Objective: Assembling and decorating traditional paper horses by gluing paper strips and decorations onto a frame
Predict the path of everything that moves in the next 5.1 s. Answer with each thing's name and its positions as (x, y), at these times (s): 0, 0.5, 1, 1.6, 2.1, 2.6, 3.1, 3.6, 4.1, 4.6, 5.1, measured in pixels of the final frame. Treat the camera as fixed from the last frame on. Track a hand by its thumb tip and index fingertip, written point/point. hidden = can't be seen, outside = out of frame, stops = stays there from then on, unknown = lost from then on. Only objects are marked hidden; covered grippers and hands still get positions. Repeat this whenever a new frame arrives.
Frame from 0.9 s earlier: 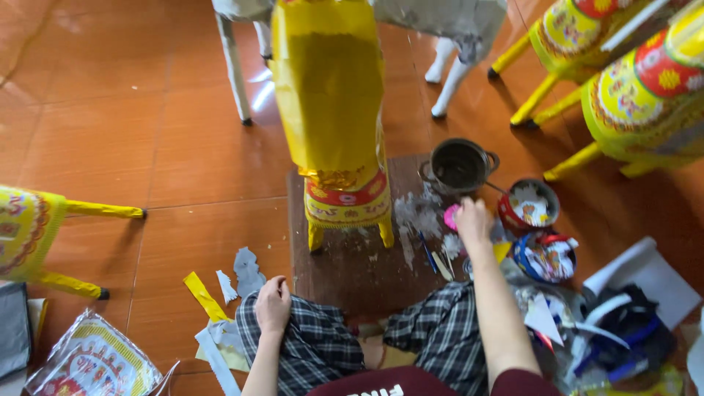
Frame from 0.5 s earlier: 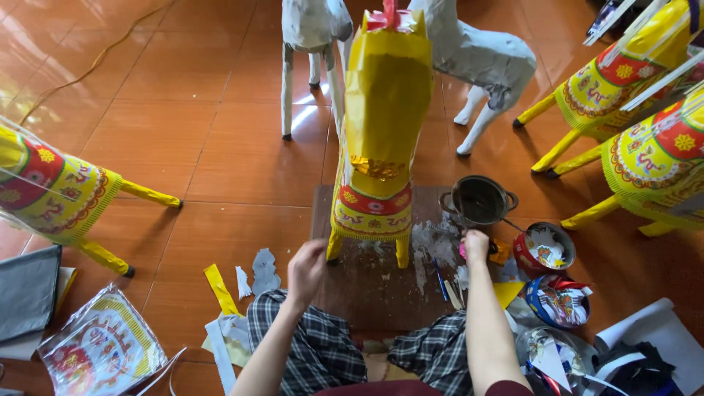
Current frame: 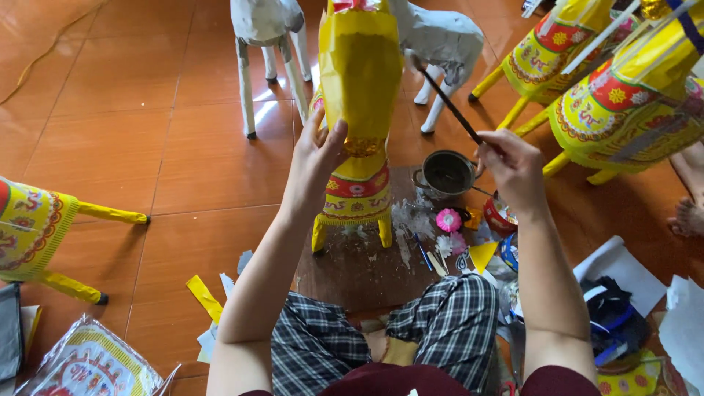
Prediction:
long thin glue brush: (449, 102) (441, 99) (417, 126) (416, 57) (392, 60) (427, 106) (449, 135) (454, 94) (423, 86) (445, 59) (437, 127)
left hand: (346, 117)/(324, 102) (350, 122)/(346, 106) (344, 121)/(345, 103) (365, 125)/(373, 110) (373, 127)/(377, 118) (370, 129)/(374, 115) (364, 128)/(371, 109) (373, 131)/(372, 114) (370, 132)/(371, 114) (371, 129)/(361, 106) (316, 120)/(358, 108)
right hand: (482, 144)/(474, 136) (472, 133)/(458, 132) (447, 140)/(437, 138) (498, 43)/(480, 38) (447, 33)/(440, 48) unknown

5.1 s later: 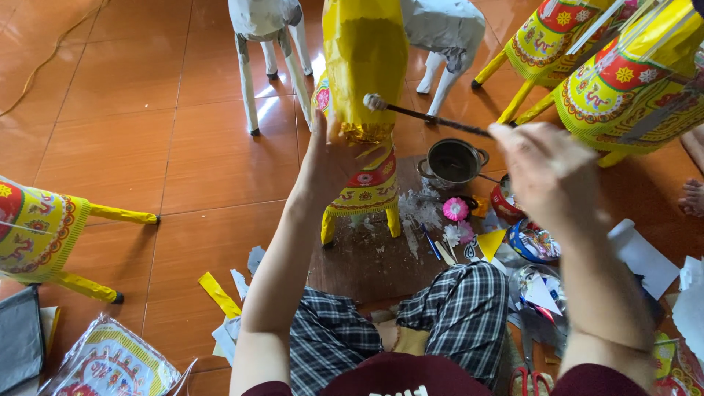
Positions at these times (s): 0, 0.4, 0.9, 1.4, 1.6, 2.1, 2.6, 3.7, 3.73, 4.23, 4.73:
yellow decorated paper horse: (362, 110) (367, 111) (367, 124) (368, 120) (368, 120) (368, 118) (369, 126) (328, 118) (327, 119) (327, 118) (334, 124)
long thin glue brush: (438, 119) (384, 116) (426, 115) (431, 149) (428, 150) (405, 168) (461, 145) (407, 148) (399, 149) (393, 147) (430, 147)
left hand: (319, 114)/(360, 102) (319, 117)/(361, 112) (314, 123)/(360, 116) (327, 117)/(363, 107) (348, 128)/(361, 113) (366, 127)/(364, 109) (335, 124)/(356, 110) (277, 146)/(299, 128) (276, 148)/(298, 129) (320, 147)/(339, 131) (399, 178)/(404, 156)
right hand: (501, 139)/(493, 125) (427, 101)/(423, 105) (491, 96)/(498, 122) (454, 175)/(447, 168) (447, 183)/(437, 178) (410, 203)/(404, 195) (469, 183)/(465, 177) (418, 173)/(415, 159) (416, 173)/(411, 161) (410, 171)/(400, 161) (442, 184)/(436, 171)

